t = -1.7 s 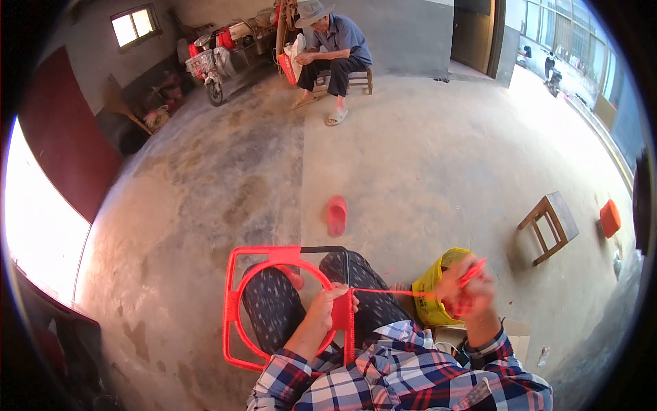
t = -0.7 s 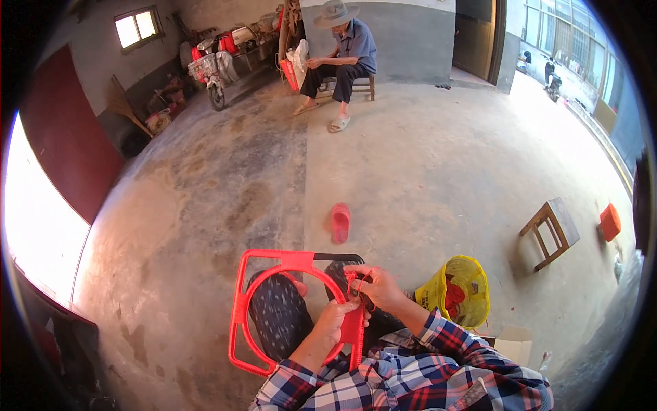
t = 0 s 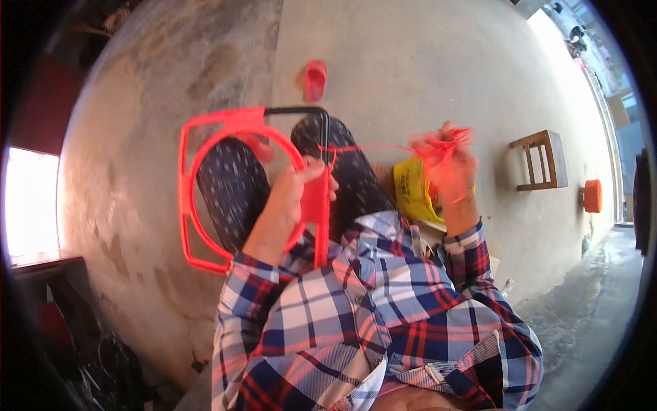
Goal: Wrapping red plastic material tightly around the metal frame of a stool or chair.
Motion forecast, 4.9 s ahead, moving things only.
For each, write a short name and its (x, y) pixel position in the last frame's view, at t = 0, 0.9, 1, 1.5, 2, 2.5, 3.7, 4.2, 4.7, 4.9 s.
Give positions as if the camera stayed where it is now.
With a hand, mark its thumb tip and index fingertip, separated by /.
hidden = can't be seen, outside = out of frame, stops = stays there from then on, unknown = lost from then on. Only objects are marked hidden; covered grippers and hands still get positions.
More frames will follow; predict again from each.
red-wrapped metal frame with inner ring: (255, 188) (241, 205) (245, 206) (257, 197) (254, 197) (250, 200) (255, 198) (247, 204) stops
bundle of red plastic cord: (443, 147) (467, 198) (467, 191) (307, 148) (318, 142) (492, 204) (299, 134) (476, 162) (420, 158) (324, 127)
left hand: (321, 164)/(318, 168) (289, 163)/(298, 165) (297, 167)/(304, 168) (294, 171)/(281, 149) (298, 164)/(312, 146) (315, 168)/(318, 172) (316, 170)/(314, 172) (305, 169)/(308, 171) (302, 167)/(306, 165) (286, 170)/(274, 150)
right hand: (459, 140)/(441, 131) (472, 197)/(471, 201) (468, 190)/(468, 195) (322, 142)/(314, 139) (335, 165)/(344, 157) (493, 215)/(499, 204) (308, 152)/(302, 136) (482, 160)/(477, 156) (420, 157)/(416, 160) (343, 125)/(342, 124)

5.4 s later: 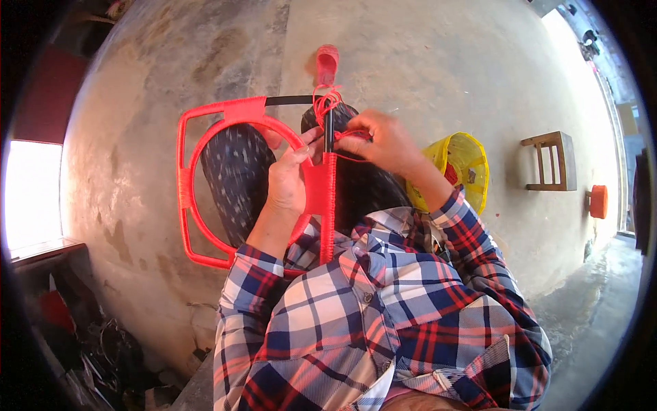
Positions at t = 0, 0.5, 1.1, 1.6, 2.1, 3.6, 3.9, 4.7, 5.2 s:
red-wrapped metal frame with inner ring: (256, 183) (254, 186) (247, 187) (259, 183) (254, 185) (258, 183) (253, 185) (246, 194) (252, 186)
bundle of red plastic cord: (333, 115) (500, 188) (443, 181) (314, 112) (487, 152) (341, 118) (498, 183) (376, 217) (311, 129)
left hand: (307, 149)/(323, 128) (326, 150)/(331, 157) (312, 149)/(316, 153) (327, 151)/(326, 155) (321, 153)/(327, 156) (310, 147)/(320, 132) (323, 148)/(328, 155) (309, 157)/(317, 162) (326, 159)/(328, 166)
right hand: (347, 142)/(354, 130) (499, 193)/(497, 184) (446, 184)/(435, 173) (322, 135)/(311, 115) (489, 158)/(486, 150) (351, 136)/(354, 131) (494, 196)/(494, 184) (398, 200)/(389, 198) (323, 141)/(316, 129)

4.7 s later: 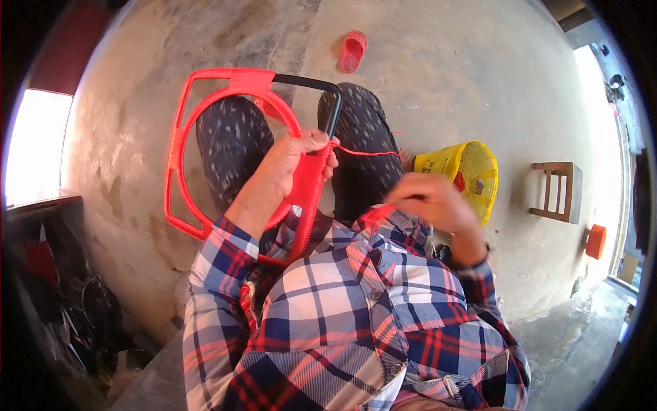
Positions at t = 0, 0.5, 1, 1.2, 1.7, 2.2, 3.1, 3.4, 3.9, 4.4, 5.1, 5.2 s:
red-wrapped metal frame with inner ring: (249, 163) (258, 156) (248, 160) (243, 164) (255, 159) (262, 155) (251, 159) (252, 159) (265, 151) (254, 158) (259, 157) (261, 156)
bundle of red plastic cord: (384, 211) (332, 106) (525, 177) (495, 217) (425, 96) (348, 98) (586, 280) (460, 186) (338, 91) (534, 172) (347, 95) (333, 114)
left hand: (324, 135)/(331, 142) (343, 140)/(344, 148) (320, 117)/(329, 120) (303, 110)/(318, 110) (315, 124)/(317, 113) (318, 117)/(333, 103) (326, 115)/(336, 123) (327, 125)/(332, 126) (347, 133)/(347, 137) (325, 122)/(331, 125) (314, 120)/(310, 103) (317, 119)/(312, 97)
right hand: (409, 197)/(401, 192) (343, 121)/(336, 107) (528, 171)/(523, 163) (502, 206)/(498, 207) (437, 104)/(435, 98) (390, 92)/(390, 86) (587, 275)/(587, 252) (478, 199)/(477, 188) (351, 111)/(342, 91) (515, 186)/(513, 182) (361, 90)/(358, 82) (340, 108)/(335, 99)

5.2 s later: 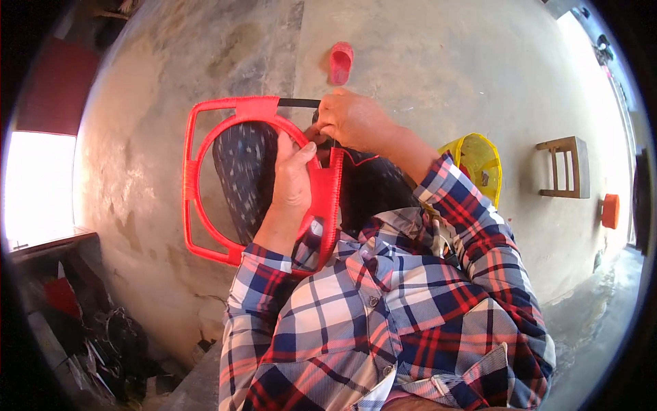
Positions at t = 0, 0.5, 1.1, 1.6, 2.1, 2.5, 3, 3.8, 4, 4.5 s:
bundle of red plastic cord: (323, 134) (334, 121) (548, 232) (347, 148) (332, 116) (363, 164) (446, 191) (337, 119) (333, 125) (456, 219)
left hand: (308, 143)/(301, 121) (312, 142)/(327, 128) (323, 141)/(330, 147) (323, 148)/(327, 154) (335, 146)/(335, 152) (328, 146)/(329, 152) (317, 142)/(322, 146) (303, 141)/(315, 124) (304, 137)/(328, 128) (328, 145)/(335, 152)
right hand: (329, 128)/(323, 119) (359, 136)/(362, 134) (581, 232)/(564, 233) (349, 177)/(343, 162) (329, 125)/(320, 106) (382, 163)/(382, 163) (450, 182)/(442, 183) (354, 115)/(351, 104) (355, 143)/(357, 128) (459, 227)/(463, 217)

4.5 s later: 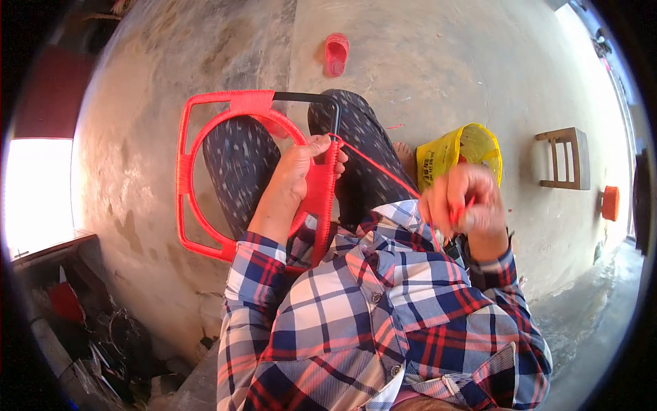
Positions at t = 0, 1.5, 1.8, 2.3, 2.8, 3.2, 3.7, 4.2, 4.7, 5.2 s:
bundle of red plastic cord: (459, 213) (326, 118) (337, 111) (416, 196) (428, 141) (454, 133) (421, 135) (383, 136) (420, 127) (388, 153)
left hand: (326, 136)/(334, 143) (332, 132)/(337, 138) (338, 132)/(342, 139) (327, 133)/(332, 139) (308, 141)/(315, 144) (302, 141)/(311, 142) (305, 136)/(262, 116) (367, 154)/(362, 154) (363, 155)/(364, 153) (374, 156)/(373, 145)
right hand: (462, 221)/(466, 210) (336, 125)/(322, 97) (345, 111)/(344, 108) (425, 187)/(423, 188) (450, 126)/(446, 124) (470, 133)/(466, 126) (438, 132)/(446, 133) (449, 123)/(446, 113) (444, 112)/(439, 120) (401, 133)/(395, 144)

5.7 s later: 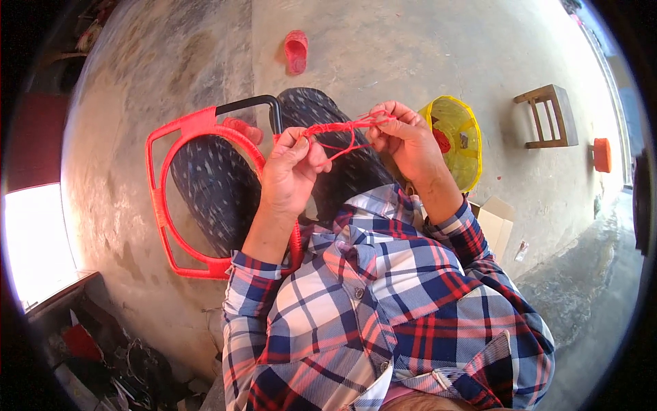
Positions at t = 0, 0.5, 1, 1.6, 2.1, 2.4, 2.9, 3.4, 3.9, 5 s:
bundle of red plastic cord: (344, 129) (336, 139) (369, 131) (376, 116) (365, 136) (368, 126) (338, 167) (345, 131) (393, 115) (362, 152)
left hand: (301, 139)/(305, 141) (320, 140)/(328, 146) (314, 146)/(314, 132) (311, 141)/(312, 127) (336, 139)/(346, 145) (332, 143)/(337, 148) (333, 142)/(335, 145) (352, 157)/(350, 150) (353, 167)/(354, 157) (349, 153)/(341, 153)
right hand: (381, 121)/(374, 114) (355, 140)/(347, 119) (385, 115)/(384, 121) (400, 111)/(396, 112) (391, 132)/(385, 128) (392, 134)/(387, 127) (361, 163)/(357, 155) (362, 135)/(355, 129) (408, 106)/(406, 104) (372, 144)/(373, 156)

